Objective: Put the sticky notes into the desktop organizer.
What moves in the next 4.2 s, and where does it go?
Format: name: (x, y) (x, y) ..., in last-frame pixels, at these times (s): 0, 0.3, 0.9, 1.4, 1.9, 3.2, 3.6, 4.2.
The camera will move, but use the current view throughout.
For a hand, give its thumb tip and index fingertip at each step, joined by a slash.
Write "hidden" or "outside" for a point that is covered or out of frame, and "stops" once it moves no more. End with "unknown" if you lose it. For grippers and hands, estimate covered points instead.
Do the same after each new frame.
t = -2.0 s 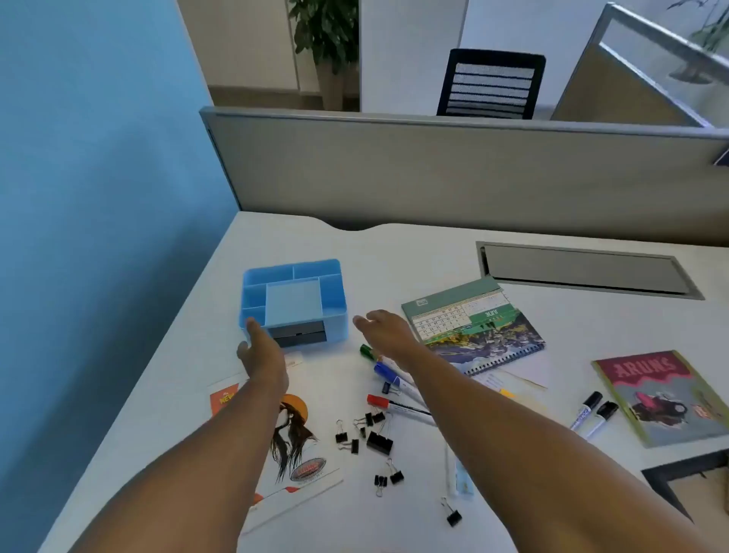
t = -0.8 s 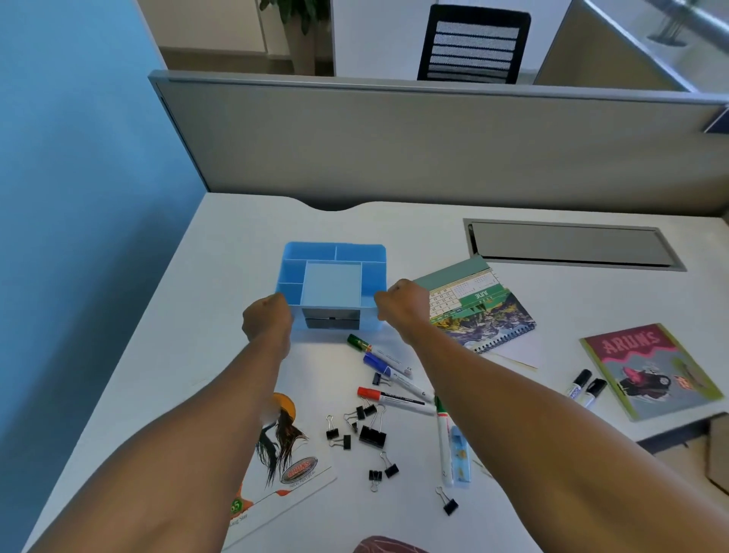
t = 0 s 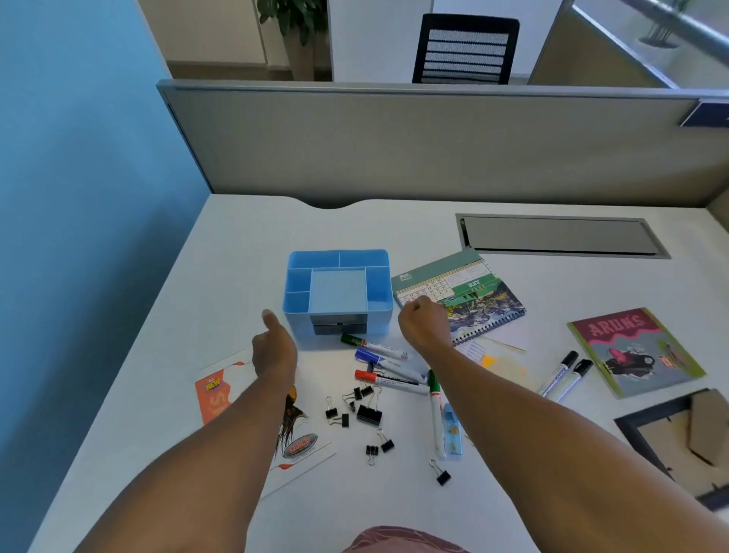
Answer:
beige sticky note pad: (510, 369) (510, 369) (510, 369) (510, 369) (518, 386) (512, 381) (495, 393) (480, 412)
left hand: (259, 312)/(282, 334) (322, 360)/(331, 370) (350, 358)/(347, 359) (405, 349)/(403, 351) (459, 371)/(455, 368) (460, 359)/(451, 361) (441, 365)/(433, 366) (428, 373)/(424, 374)
right hand: (410, 308)/(408, 315) (408, 345)/(408, 342) (408, 342)/(404, 347) (485, 356)/(500, 344) (489, 393)/(521, 365) (485, 364)/(499, 351) (489, 454)/(492, 386) (512, 410)/(498, 384)

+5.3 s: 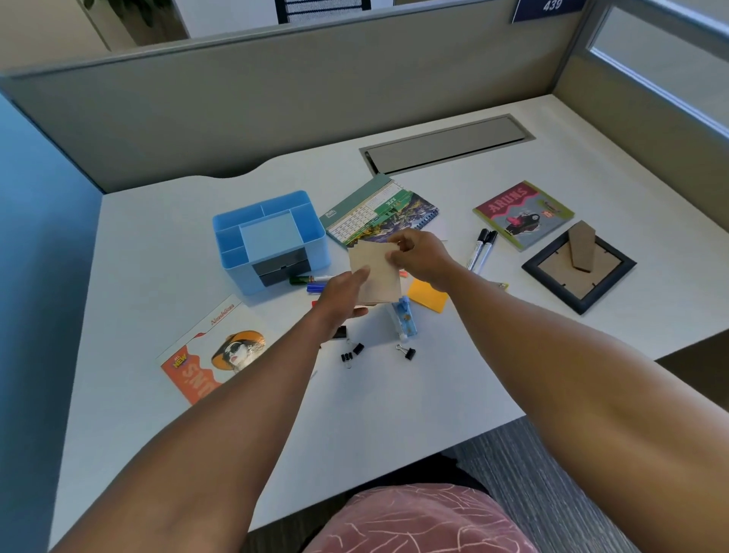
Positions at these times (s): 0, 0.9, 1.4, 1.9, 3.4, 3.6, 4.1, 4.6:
beige sticky note pad: (375, 276) (379, 285) (385, 270) (390, 264) (382, 258) (382, 255) (375, 248) (377, 252)
beige sticky note pad: (375, 270) (382, 279) (389, 262) (394, 254) (386, 249) (386, 246) (379, 239) (381, 244)
pale pink sticky note pad: (428, 232) (428, 232) (428, 232) hidden (433, 235) (434, 239) (436, 248) (438, 249)
left hand: (366, 268)/(367, 274) (383, 279)/(389, 266) (389, 262)/(393, 245) (395, 248)/(393, 239) (381, 235)/(386, 244) (383, 233)/(389, 243) (372, 228)/(376, 235) (373, 232)/(378, 241)
right hand: (389, 254)/(389, 244) (420, 240)/(421, 243) (454, 240)/(462, 235) (426, 233)/(443, 223) (436, 256)/(439, 229) (438, 266)/(440, 233) (436, 267)/(442, 233) (434, 270)/(448, 244)

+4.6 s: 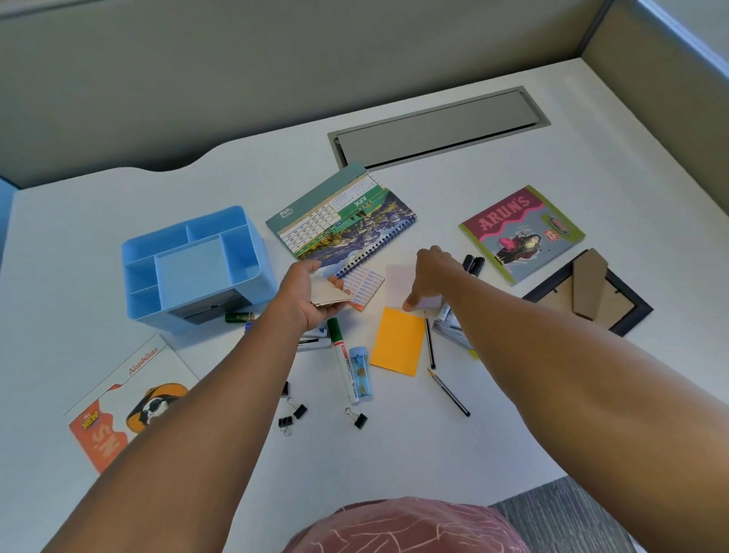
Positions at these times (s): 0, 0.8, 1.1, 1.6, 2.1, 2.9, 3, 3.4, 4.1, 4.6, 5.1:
beige sticky note pad: (328, 292) (336, 295) (340, 304) (345, 302) (333, 292) hidden hidden hidden hidden hidden hidden
beige sticky note pad: (328, 290) (336, 292) (339, 301) (345, 301) (333, 291) hidden hidden hidden hidden hidden hidden
pale pink sticky note pad: (408, 285) (388, 257) (360, 277) (344, 293) (332, 290) (341, 290) (351, 287) (364, 296) (356, 279) (351, 278) (276, 225)
left hand: (324, 265)/(331, 276) (327, 256)/(343, 272) (333, 253)/(352, 268) (333, 279)/(336, 280) (310, 275)/(324, 278) (350, 284)/(338, 274) (347, 278)/(336, 269) (352, 291)/(350, 280) (339, 275)/(339, 266) (333, 273)/(331, 266) (255, 218)/(252, 194)
right hand: (400, 311)/(423, 272) (392, 260)/(399, 245) (359, 281)/(364, 269) (351, 286)/(353, 289) (337, 319)/(320, 288) (362, 285)/(350, 261) (370, 279)/(359, 258) (384, 287)/(374, 273) (372, 272)/(370, 258) (366, 258)/(360, 247) (302, 193)/(293, 178)

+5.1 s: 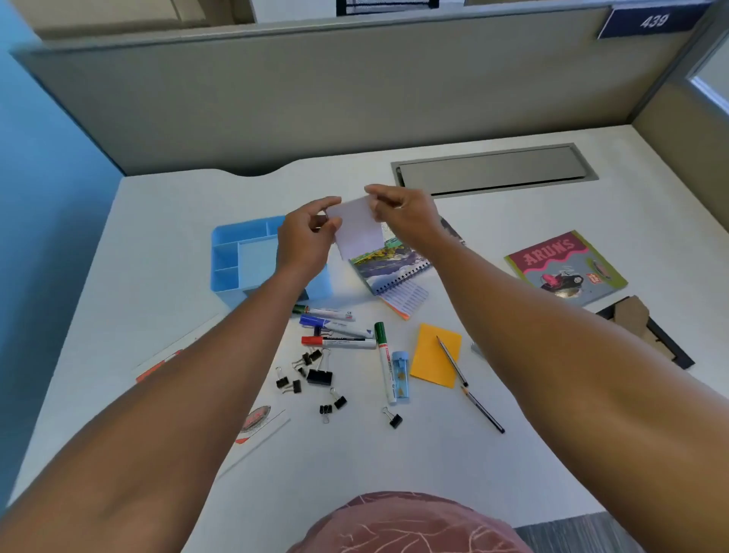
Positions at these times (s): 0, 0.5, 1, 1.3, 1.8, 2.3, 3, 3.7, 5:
pale pink sticky note pad: (357, 227) (273, 213) (233, 203) (229, 214) (239, 231) stops
left hand: (336, 219)/(337, 200) (248, 197)/(250, 176) (208, 187)/(214, 174) (205, 199)/(212, 189) (214, 221)/(222, 216) (215, 228)/(221, 222) (248, 227)/(258, 222) (349, 259)/(358, 255) (395, 305)/(393, 312)
right hand: (378, 205)/(371, 191) (297, 191)/(295, 182) (261, 181)/(255, 176) (254, 190)/(249, 187) (261, 217)/(256, 218) (260, 219)/(260, 217) (315, 215)/(306, 211) (404, 263)/(403, 267) (417, 307)/(422, 311)

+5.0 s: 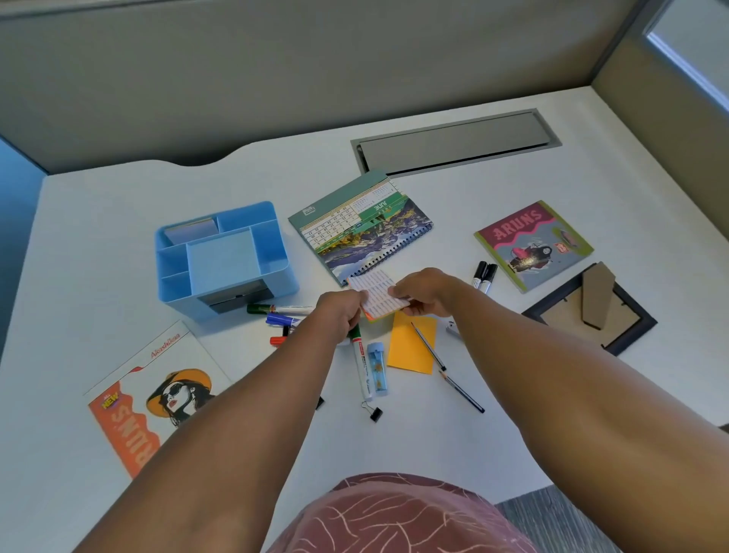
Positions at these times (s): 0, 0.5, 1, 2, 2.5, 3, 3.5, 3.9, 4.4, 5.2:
orange sticky note pad with printed backing: (378, 293) (363, 290) (353, 291) (362, 289) (373, 296) hidden hidden hidden hidden hidden
orange sticky note pad: (411, 342) (411, 342) (409, 340) (389, 279) (383, 295) (357, 303) (324, 337) (250, 369) (205, 379) (209, 380)
left hand: (366, 295)/(365, 303) (351, 285)/(349, 294) (343, 287)/(341, 295) (367, 288)/(362, 290) (367, 302)/(362, 295) (347, 289)/(342, 291) (327, 319)/(316, 318) (255, 343)/(243, 351) (206, 365)/(196, 363) (211, 364)/(201, 368)
right hand: (389, 295)/(394, 298) (399, 350)/(397, 302) (401, 349)/(403, 308) (411, 284)/(413, 278) (404, 307)/(406, 295) (376, 311)/(379, 295) (351, 318)/(355, 312) (363, 282)/(372, 281) (338, 278)/(357, 250) (346, 299)/(345, 289)

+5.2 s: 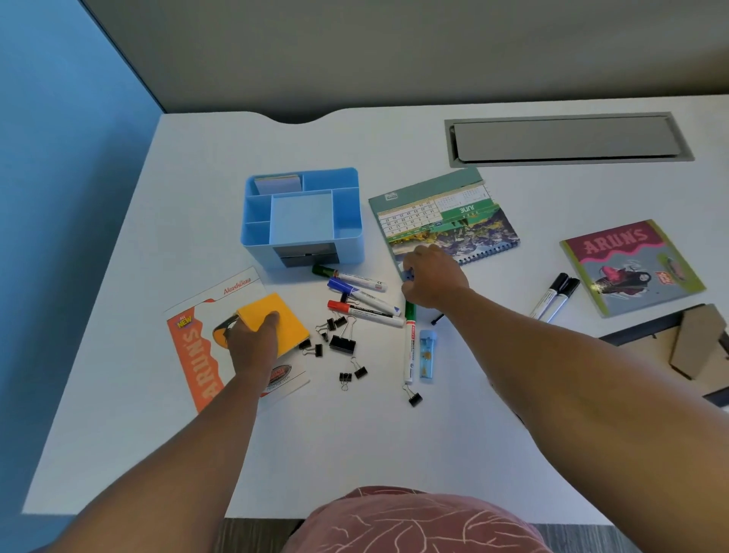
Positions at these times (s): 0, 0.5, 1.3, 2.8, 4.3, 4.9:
orange sticky note pad: hidden hidden hidden (426, 242) (427, 277) (364, 295)
spiral desk calendar: (444, 222) (448, 238) (448, 234) (508, 218) (511, 224) (511, 224)
left hand: (272, 312)/(263, 313) (254, 312)/(222, 305) (425, 263)/(403, 255) (433, 261)/(421, 242) (426, 265)/(421, 255) (358, 279)/(353, 273)
right hand: (409, 281)/(409, 271) (453, 261)/(455, 258) (491, 263)/(519, 260) (552, 251)/(559, 245) (493, 254)/(485, 252) (382, 291)/(378, 283)

